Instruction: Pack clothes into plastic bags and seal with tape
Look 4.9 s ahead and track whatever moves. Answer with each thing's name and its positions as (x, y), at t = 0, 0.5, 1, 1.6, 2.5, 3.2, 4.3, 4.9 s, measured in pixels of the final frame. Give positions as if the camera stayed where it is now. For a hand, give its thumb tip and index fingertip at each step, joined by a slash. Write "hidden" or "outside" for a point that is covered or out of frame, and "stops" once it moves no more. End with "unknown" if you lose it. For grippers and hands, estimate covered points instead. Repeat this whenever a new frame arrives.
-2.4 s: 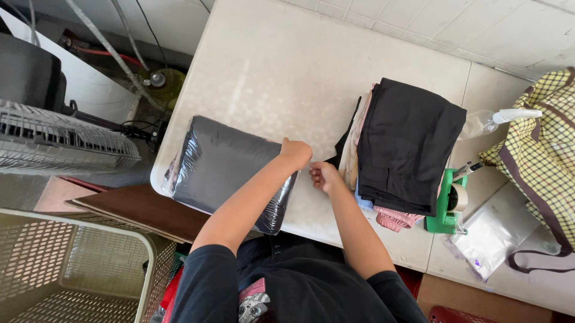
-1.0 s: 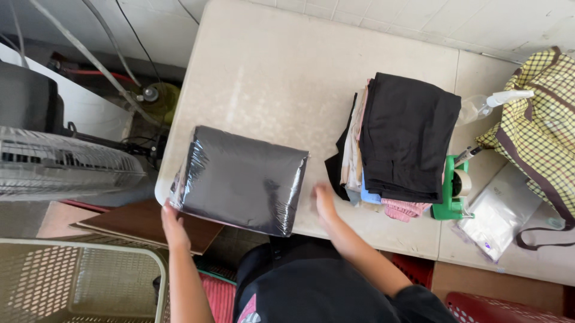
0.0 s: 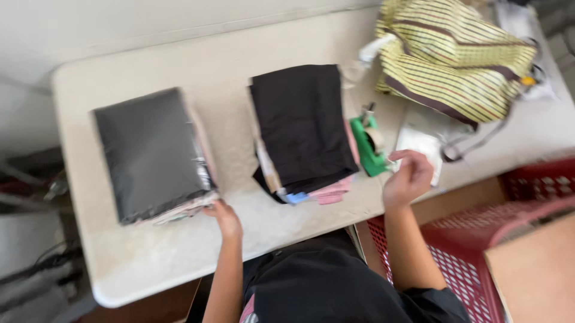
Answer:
plastic-wrapped bundle of dark clothes: (155, 157) (154, 142) stops
clear plastic bag: (420, 148) (420, 148) (427, 144) (422, 145) (441, 167) (346, 173) (324, 106) (270, 158)
left hand: (217, 201)/(208, 204) (216, 183)/(191, 183) (402, 189)/(408, 190) (402, 199)/(410, 188) (386, 171)/(398, 185) (305, 215)/(307, 214) (297, 189)/(297, 169) (337, 182)/(292, 152)
right hand: (403, 159)/(401, 163) (414, 179)/(415, 174) (424, 164)/(425, 154) (420, 162)/(433, 151) (433, 201)/(441, 207) (422, 118)/(421, 113) (389, 101)/(372, 94) (319, 198)/(328, 180)

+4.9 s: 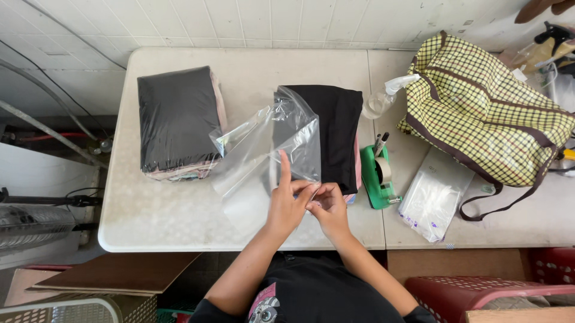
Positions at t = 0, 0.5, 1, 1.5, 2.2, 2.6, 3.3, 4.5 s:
clear plastic bag: (268, 157) (273, 167) (273, 179) (282, 199) (285, 165) (293, 161) (333, 145) (315, 106)
left hand: (316, 189)/(283, 153) (305, 196)/(286, 163) (243, 193)/(241, 171) (226, 188)/(222, 170) (224, 178)/(216, 149) (210, 158)/(209, 146) (313, 168)/(308, 154) (278, 148)/(275, 139)
right hand: (303, 206)/(317, 193) (300, 213)/(308, 197) (352, 180)/(353, 172) (345, 182)/(337, 164) (351, 176)/(340, 149) (364, 159)/(375, 162) (361, 152)/(352, 139) (349, 153)/(347, 143)

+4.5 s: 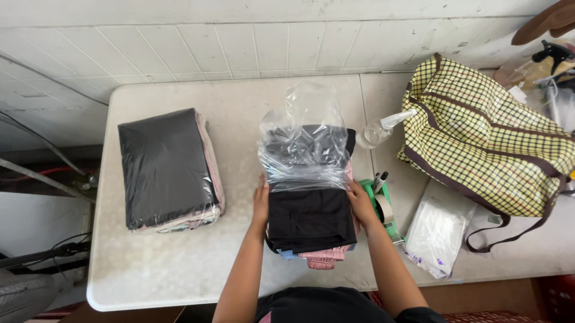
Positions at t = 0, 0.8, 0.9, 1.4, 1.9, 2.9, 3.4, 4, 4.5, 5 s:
stack of folded clothes with black trousers on top: (309, 196) (309, 196) (309, 196) (309, 196) (309, 196) (309, 196) (297, 203) (298, 205) (295, 204) (296, 212)
clear plastic bag: (305, 142) (291, 95) (289, 90) (275, 65) (284, 94) (288, 114) (289, 111) (284, 114) (284, 117) (284, 131)
left hand: (269, 188)/(266, 177) (232, 136)/(232, 124) (235, 124)/(233, 112) (232, 97)/(217, 85) (251, 143)/(245, 132) (254, 160)/(254, 153) (253, 145)/(251, 153) (261, 155)/(254, 146) (258, 157)/(263, 145) (252, 184)/(258, 176)
right hand: (345, 190)/(342, 179) (362, 115)/(358, 114) (347, 102)/(345, 100) (346, 81)/(344, 80) (322, 129)/(329, 124) (337, 155)/(337, 154) (328, 144)/(327, 148) (322, 156)/(326, 149) (328, 151)/(334, 156) (333, 164)/(337, 180)

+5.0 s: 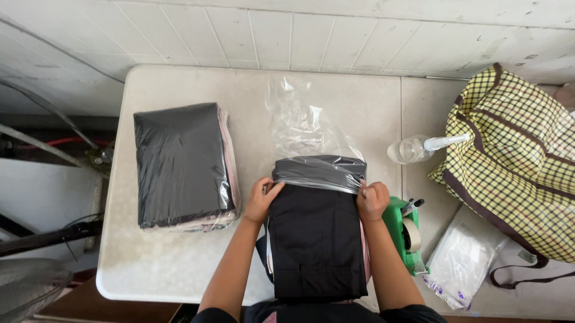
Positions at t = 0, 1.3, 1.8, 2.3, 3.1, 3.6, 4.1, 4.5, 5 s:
stack of folded clothes with black trousers on top: (318, 228) (323, 236) (322, 224) (319, 211) (317, 228) (318, 227) (323, 231) (322, 243) (322, 198)
clear plastic bag: (313, 136) (321, 150) (322, 144) (324, 138) (321, 166) (320, 163) (325, 167) (325, 180) (327, 143)
left hand: (272, 188)/(278, 180) (270, 210)/(272, 204) (275, 195)/(275, 199) (286, 195)/(274, 196) (272, 228)/(271, 230) (270, 218)/(268, 217) (274, 224)/(274, 220) (272, 256)/(274, 253) (275, 207)/(276, 208)
right hand: (363, 180)/(365, 198) (357, 209)/(357, 207) (361, 201)/(366, 206) (349, 204)/(364, 202) (353, 228)/(358, 227) (355, 224)/(360, 222) (350, 236)/(350, 236) (356, 265)/(351, 265) (359, 215)/(363, 218)

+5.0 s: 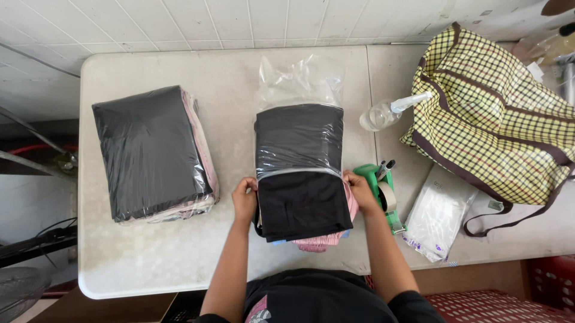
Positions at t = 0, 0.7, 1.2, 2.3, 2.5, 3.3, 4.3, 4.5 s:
stack of folded clothes with black trousers on top: (302, 175) (303, 179) (302, 194) (310, 213) (312, 215) (303, 205) (302, 190) (303, 193)
clear plastic bag: (300, 118) (304, 136) (298, 151) (305, 187) (310, 196) (301, 184) (300, 170) (301, 173)
left hand: (256, 188)/(257, 189) (273, 206)/(260, 214) (244, 163)/(248, 160) (269, 173)/(257, 174) (281, 191)/(262, 188) (268, 232)/(263, 215) (254, 214)/(257, 213) (256, 220)/(251, 215)
right hand: (339, 186)/(342, 189) (339, 202)/(344, 215) (351, 144)/(342, 150) (348, 160)/(334, 174) (349, 179)/(334, 193) (343, 213)/(343, 206) (338, 219)/(334, 220) (335, 217)/(333, 216)

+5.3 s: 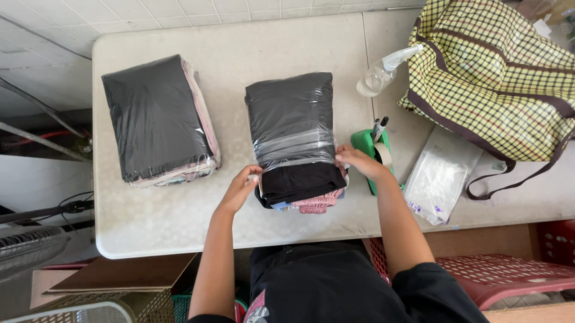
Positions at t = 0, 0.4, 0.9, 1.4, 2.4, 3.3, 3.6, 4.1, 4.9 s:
stack of folded clothes with black trousers on top: (295, 142) (293, 143) (293, 146) (293, 145) (288, 101) (287, 116) (294, 117) stops
clear plastic bag: (291, 123) (291, 136) (293, 146) (293, 145) (287, 95) (286, 104) (291, 106) stops
left hand: (262, 182)/(262, 172) (282, 201)/(265, 198) (267, 216)/(269, 214) (253, 189)/(253, 184) (192, 81)/(198, 100) (198, 89)/(182, 83) (306, 134)/(292, 73) (277, 107)/(274, 88) (285, 98)/(277, 75)
right hand: (339, 161)/(336, 166) (324, 191)/(342, 188) (336, 208)/(339, 207) (344, 189)/(345, 180) (375, 45)/(384, 34) (376, 71)/(351, 74) (374, 76)/(347, 69) (384, 54)/(370, 61) (390, 47)/(376, 41)

